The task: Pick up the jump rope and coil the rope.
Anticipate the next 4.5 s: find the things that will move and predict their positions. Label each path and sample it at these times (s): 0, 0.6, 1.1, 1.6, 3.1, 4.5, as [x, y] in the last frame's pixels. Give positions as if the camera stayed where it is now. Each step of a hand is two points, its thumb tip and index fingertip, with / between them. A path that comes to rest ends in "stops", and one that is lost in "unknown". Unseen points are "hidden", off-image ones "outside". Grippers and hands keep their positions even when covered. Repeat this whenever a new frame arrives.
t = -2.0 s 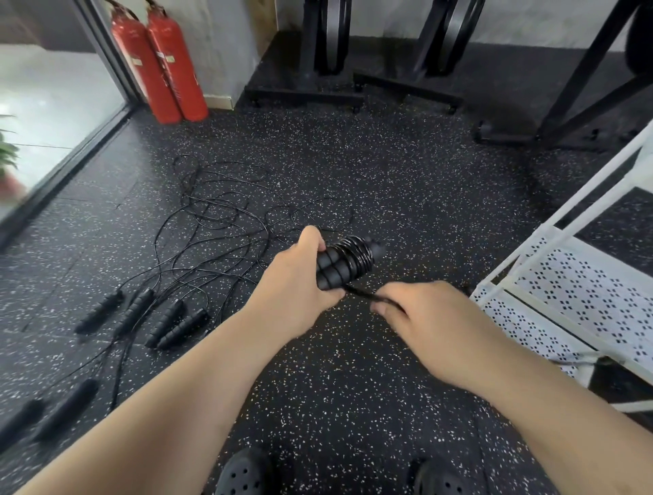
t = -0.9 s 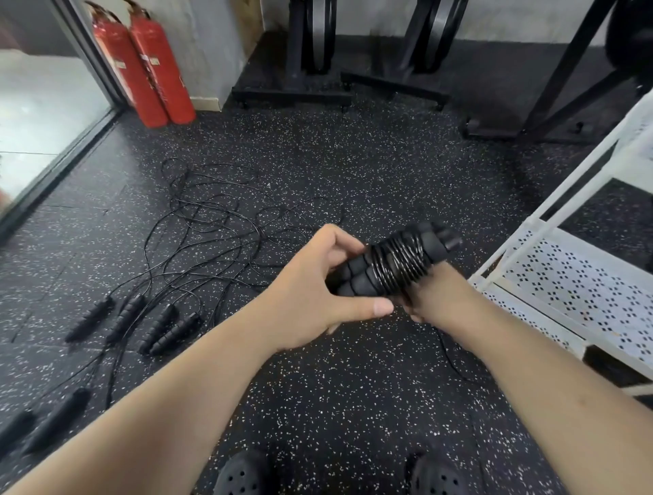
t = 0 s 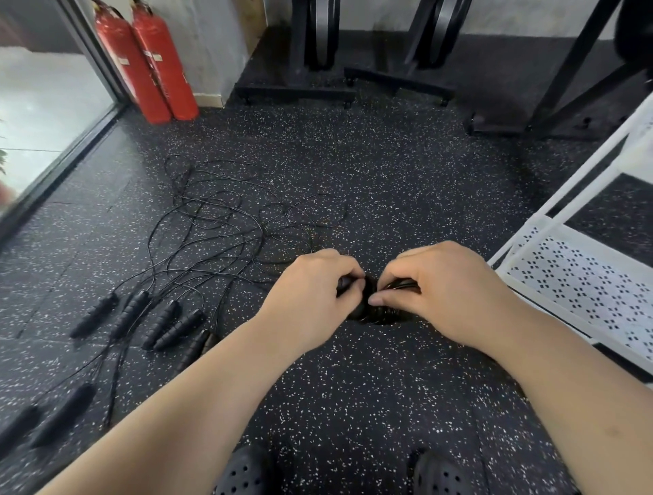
black jump rope with foam handles: [373, 301] [393, 318] [402, 329] [349, 304] [361, 284] [346, 263]
left hand: [360, 282]/[364, 281] [377, 296]/[372, 279] [377, 293]/[362, 274] [353, 230]/[341, 231] [357, 215]/[386, 249] [334, 206]/[360, 239]
right hand: [367, 294]/[375, 292] [382, 294]/[393, 282] [378, 272]/[394, 291] [364, 252]/[378, 286] [380, 254]/[381, 240] [375, 230]/[385, 186]

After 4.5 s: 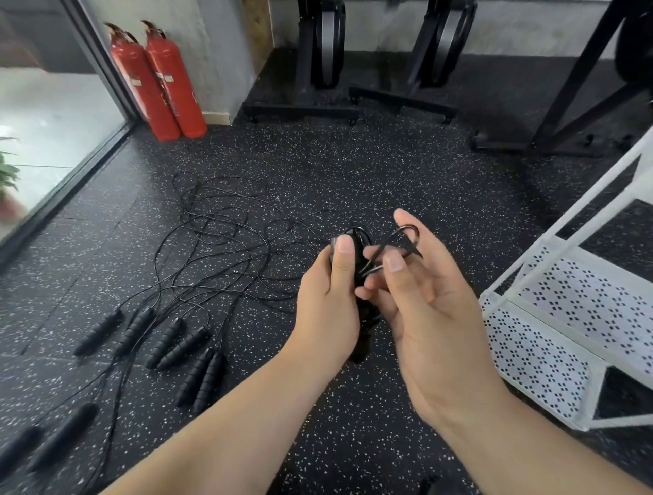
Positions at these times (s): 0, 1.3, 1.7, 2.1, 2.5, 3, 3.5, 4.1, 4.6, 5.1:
black jump rope with foam handles: [359, 291] [356, 276] [350, 268] [350, 268] [349, 269] [352, 269] [351, 270] [353, 272] [359, 282] [363, 279]
left hand: [347, 234]/[372, 264] [345, 245]/[360, 254] [353, 251]/[340, 226] [356, 252]/[334, 226] [350, 253]/[332, 226] [343, 249]/[343, 226] [341, 248]/[345, 236] [343, 247]/[348, 235] [342, 240]/[363, 263] [347, 249]/[363, 247]
right hand: [390, 260]/[399, 214] [387, 266]/[375, 250] [378, 279]/[362, 277] [373, 271]/[375, 264] [368, 269]/[371, 268] [365, 272]/[367, 270] [372, 269]/[374, 261] [358, 268]/[370, 263] [363, 263]/[377, 261] [370, 260]/[374, 254]

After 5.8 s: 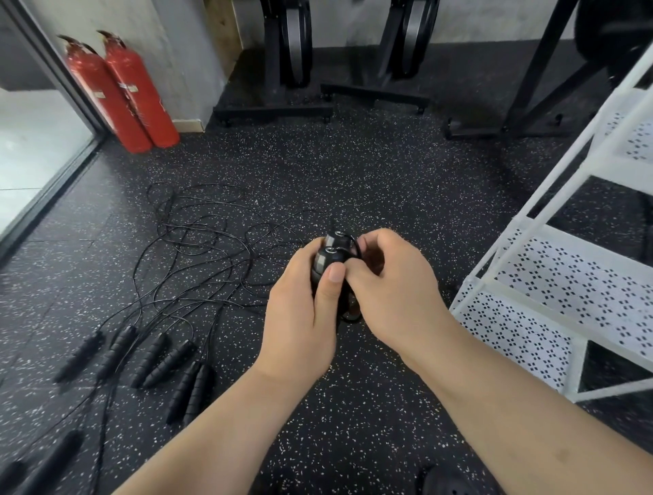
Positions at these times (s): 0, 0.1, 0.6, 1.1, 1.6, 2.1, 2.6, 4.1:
black jump rope with foam handles: [339, 278] [339, 278] [329, 273] [329, 272] [330, 287] [334, 303] [325, 288] [310, 276]
left hand: [334, 257]/[337, 241] [334, 257]/[337, 240] [311, 243]/[325, 243] [323, 255]/[329, 237] [314, 242]/[337, 263] [316, 237]/[354, 274] [304, 229]/[336, 262] [311, 240]/[316, 261]
right hand: [344, 255]/[349, 252] [347, 256]/[350, 253] [340, 246]/[342, 238] [333, 252]/[346, 248] [344, 254]/[343, 259] [359, 272]/[356, 265] [353, 265]/[350, 268] [331, 270]/[330, 260]

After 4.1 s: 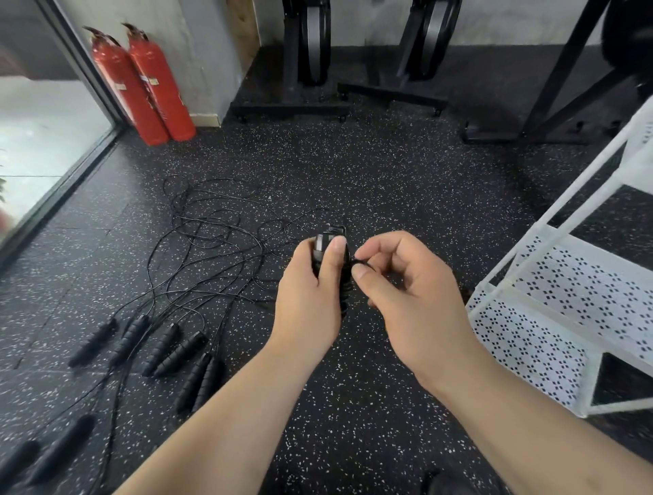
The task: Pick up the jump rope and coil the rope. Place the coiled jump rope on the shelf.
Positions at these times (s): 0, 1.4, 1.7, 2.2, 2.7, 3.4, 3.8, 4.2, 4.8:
black jump rope with foam handles: [335, 274] [546, 394] [644, 405] outside outside outside outside outside outside
left hand: [336, 237]/[339, 259] [503, 282]/[485, 299] [574, 284]/[563, 285] outside outside outside outside outside [507, 241]/[498, 219]
right hand: [357, 269]/[357, 259] [543, 317]/[495, 325] [645, 324]/[550, 329] outside outside outside outside outside [542, 232]/[537, 202]

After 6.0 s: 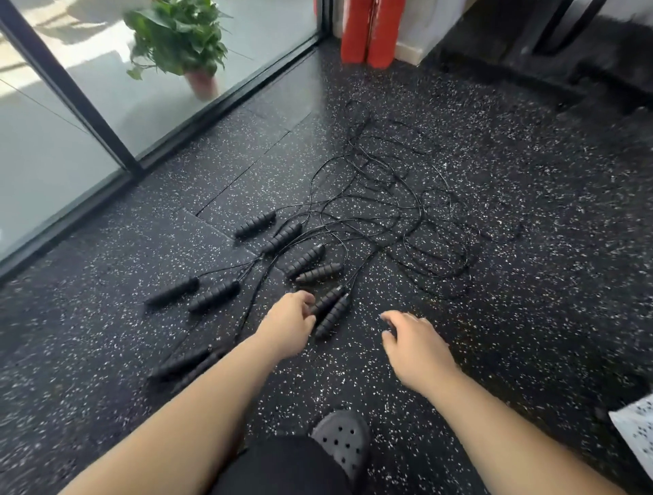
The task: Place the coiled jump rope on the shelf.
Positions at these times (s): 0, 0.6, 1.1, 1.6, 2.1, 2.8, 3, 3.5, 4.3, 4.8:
black jump rope with foam handles: [330, 310] [330, 310] [334, 304] [365, 307] [492, 307] [639, 365] [620, 350] [642, 320] [564, 245] [627, 299]
left hand: [312, 316]/[312, 300] [320, 350]/[311, 323] [328, 331]/[318, 289] [371, 329]/[353, 313] [493, 354]/[477, 304] [651, 411]/[615, 358] [616, 390]/[597, 340] outside [622, 260]/[615, 234] outside
right hand: [387, 325]/[383, 310] [347, 338]/[346, 322] [355, 330]/[354, 316] [380, 313]/[382, 318] [495, 282]/[489, 272] outside outside/[632, 317] outside [652, 334]/[638, 346] outside

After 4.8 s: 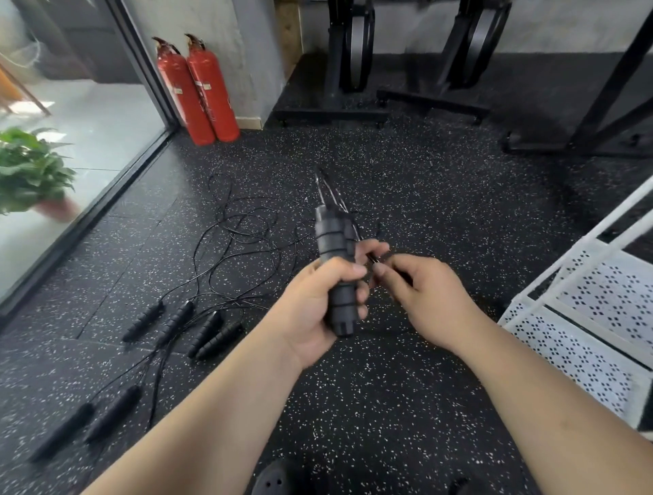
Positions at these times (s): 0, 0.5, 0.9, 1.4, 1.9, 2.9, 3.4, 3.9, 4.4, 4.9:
black jump rope with foam handles: [338, 268] [318, 264] [278, 239] [287, 242] [287, 244] [306, 251] [321, 277] [361, 286] [372, 282] [366, 282]
left hand: [369, 278]/[382, 251] [346, 266]/[355, 245] [309, 234]/[316, 215] [316, 236]/[321, 219] [317, 235]/[322, 222] [334, 246]/[337, 231] [347, 287]/[339, 271] [363, 304]/[355, 270] [403, 304]/[376, 286] [401, 267]/[387, 268]
right hand: [376, 270]/[378, 290] [385, 257]/[389, 280] [395, 263]/[395, 285] [402, 269]/[405, 293] [410, 269]/[409, 294] [404, 275]/[401, 298] [438, 272]/[443, 296] [437, 251]/[437, 224] [428, 241]/[401, 245] [414, 246]/[398, 243]

